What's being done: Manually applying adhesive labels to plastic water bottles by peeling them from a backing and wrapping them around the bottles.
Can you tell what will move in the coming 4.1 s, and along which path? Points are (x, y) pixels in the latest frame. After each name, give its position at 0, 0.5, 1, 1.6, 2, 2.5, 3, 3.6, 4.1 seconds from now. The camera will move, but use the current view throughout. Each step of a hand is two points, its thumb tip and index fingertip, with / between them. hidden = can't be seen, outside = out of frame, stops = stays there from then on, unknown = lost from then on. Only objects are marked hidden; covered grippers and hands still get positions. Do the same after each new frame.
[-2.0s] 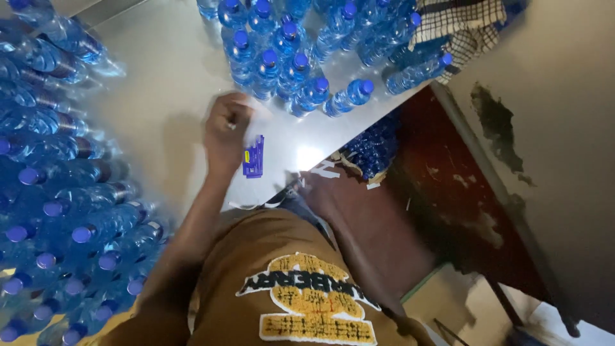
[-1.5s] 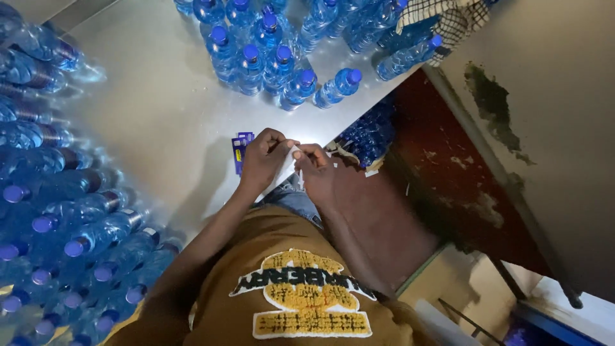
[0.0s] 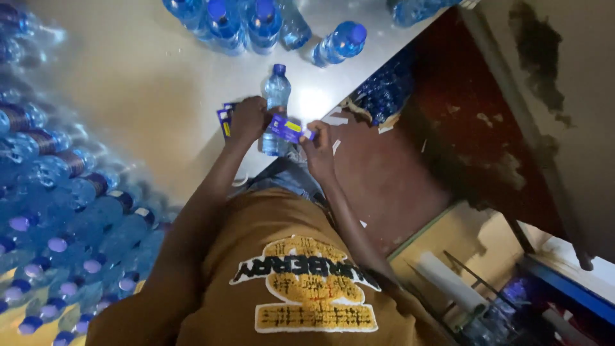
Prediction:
blue-capped water bottle: (276, 106) (275, 103) (274, 100) (268, 101) (276, 107) (91, 85) (5, 59) (17, 61) hidden
purple adhesive label: (288, 128) (275, 135) (273, 134) (268, 132) (276, 130) (142, 88) hidden hidden hidden
purple adhesive label: hidden hidden hidden hidden hidden (232, 131) (232, 131) (233, 125) (261, 122)
left hand: (278, 115)/(266, 114) (267, 128)/(264, 140) (267, 129)/(263, 138) (265, 122)/(263, 125) (268, 104)/(282, 110) (140, 86)/(81, 87) (13, 26)/outside (190, 90)/(159, 75) (262, 102)/(259, 96)
right hand: (301, 135)/(310, 125) (286, 135)/(296, 127) (285, 131)/(296, 124) (281, 116)/(278, 119) (275, 141)/(270, 142) (263, 129)/(261, 113) (234, 118)/(238, 88) (243, 112)/(235, 109) (284, 112)/(280, 110)

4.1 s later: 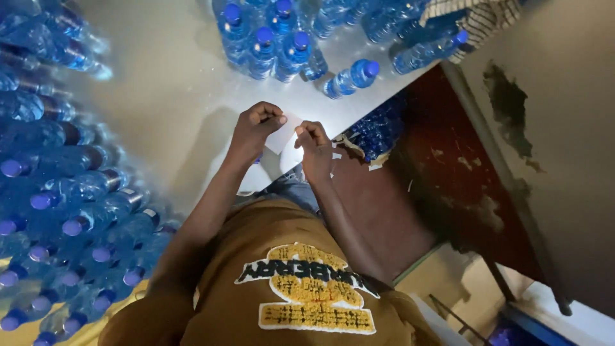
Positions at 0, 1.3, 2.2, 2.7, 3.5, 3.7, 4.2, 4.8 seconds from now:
blue-capped water bottle: (292, 58) (292, 58) (292, 58) (292, 58) (299, 129) stops
purple adhesive label: (283, 135) (305, 149) (309, 167) (418, 149) (292, 160) stops
left hand: (285, 117)/(283, 113) (307, 129)/(305, 125) (315, 144)/(313, 143) (298, 93)/(274, 65) (291, 124)/(282, 135) (288, 146)/(280, 153) stops
right hand: (302, 129)/(298, 127) (313, 140)/(312, 135) (319, 153)/(320, 154) (420, 163)/(423, 158) (298, 162)/(305, 150) (300, 158)/(307, 149) (296, 159)/(308, 149) (294, 155)/(304, 151)

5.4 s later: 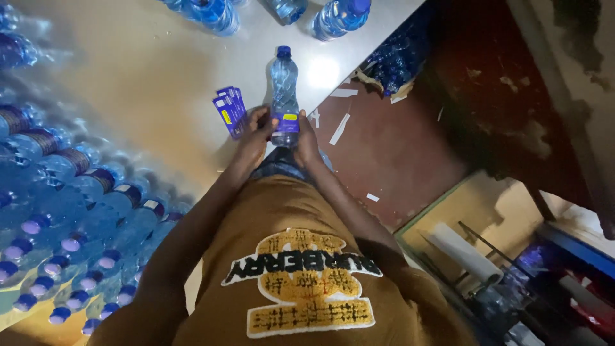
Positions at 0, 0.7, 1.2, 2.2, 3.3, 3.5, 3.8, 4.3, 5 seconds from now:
blue-capped water bottle: (284, 96) (187, 95) (29, 103) (0, 81) hidden hidden hidden hidden hidden
purple adhesive label: (286, 123) (219, 109) (78, 96) hidden hidden hidden hidden hidden hidden
purple adhesive label: hidden (239, 120) (239, 120) (239, 120) (242, 114) (254, 116) (251, 119) (263, 116) (274, 106)
left hand: (280, 116)/(271, 108) (232, 117)/(193, 92) (52, 80)/(12, 116) (12, 66)/outside (182, 85)/(178, 75) (252, 115)/(259, 115) (244, 108)/(247, 106) (252, 115)/(253, 113) (268, 114)/(266, 109)
right hand: (300, 109)/(290, 112) (292, 132)/(292, 129) (271, 127)/(273, 128) (242, 111)/(244, 90) (251, 106)/(240, 105) (262, 104)/(249, 107) (266, 111)/(263, 107) (278, 116)/(269, 112) (281, 113)/(276, 117)

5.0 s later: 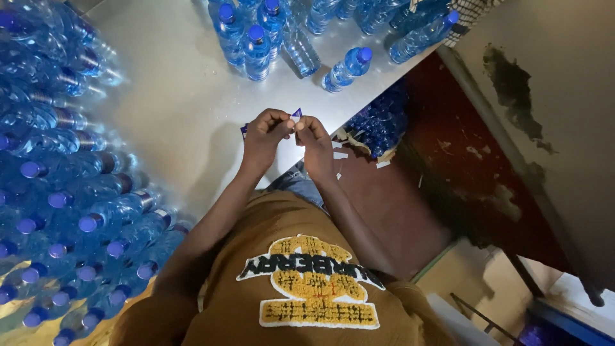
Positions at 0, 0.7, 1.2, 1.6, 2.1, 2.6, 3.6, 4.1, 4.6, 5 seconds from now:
blue-capped water bottle: (346, 69) (346, 69) (346, 69) (346, 69) (346, 69) (346, 69) (291, 111) (284, 109) (282, 110) (280, 113)
purple adhesive label: (295, 118) (307, 126) (364, 131) (350, 148) (328, 135) (336, 123) (287, 150) (283, 148) stops
left hand: (292, 121)/(289, 119) (299, 121)/(305, 118) (304, 134)/(308, 136) (350, 142)/(345, 134) (323, 124)/(325, 126) (333, 145)/(338, 128) (292, 112)/(280, 119) (282, 139)/(274, 143) (279, 139)/(273, 143) (275, 140)/(272, 143)
right hand: (301, 124)/(295, 129) (311, 130)/(306, 136) (378, 131)/(377, 144) (361, 148)/(361, 148) (359, 147)/(357, 143) (343, 142)/(346, 141) (304, 144)/(304, 142) (295, 139)/(296, 136) (294, 135)/(295, 135) (296, 130)/(290, 132)

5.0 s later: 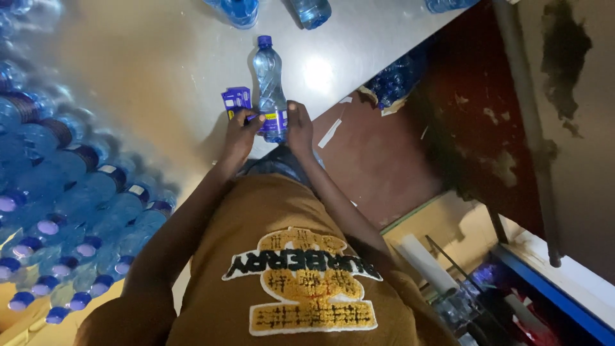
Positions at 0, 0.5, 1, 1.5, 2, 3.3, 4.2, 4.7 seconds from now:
blue-capped water bottle: (270, 88) (274, 100) (121, 90) outside outside outside outside outside
purple adhesive label: (272, 121) (277, 119) (166, 81) (56, 35) (45, 31) hidden hidden hidden
left hand: (265, 115)/(261, 117) (276, 97)/(283, 99) (171, 91)/(133, 76) (50, 22)/outside (36, 32)/outside (38, 74)/outside (47, 49)/outside (67, 59)/(16, 74)
right hand: (291, 105)/(284, 102) (273, 129)/(268, 132) (281, 130)/(281, 126) (276, 132)/(273, 130) (268, 129)/(271, 135) outside (17, 2)/outside (245, 107)/(245, 88)

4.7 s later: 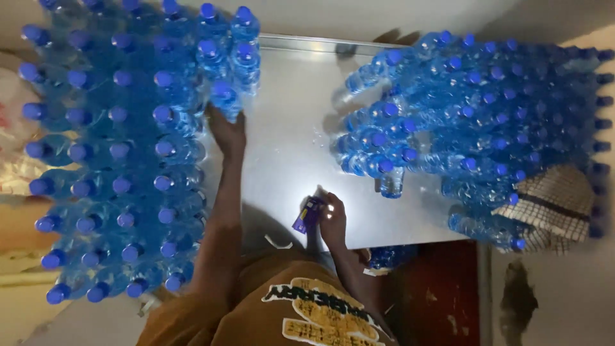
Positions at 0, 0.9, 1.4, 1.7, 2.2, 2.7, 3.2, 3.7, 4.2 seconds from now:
purple adhesive label: (307, 214) (314, 211) (347, 224) (360, 224) (369, 246) (372, 243) (432, 270) (393, 262) (382, 216)
left hand: (241, 111)/(210, 99) (314, 196)/(309, 180) (352, 218)/(357, 219) (366, 216)/(367, 214) (373, 238)/(372, 238) (379, 233)/(381, 236) (360, 243)/(359, 236) (391, 262)/(390, 261) (370, 228)/(377, 213)
right hand: (324, 204)/(330, 193) (325, 203)/(326, 203) (357, 221)/(351, 216) (379, 231)/(376, 222) (392, 242)/(387, 233) (380, 243)/(372, 241) (434, 277)/(437, 278) (398, 265)/(396, 256) (387, 264)/(377, 261)

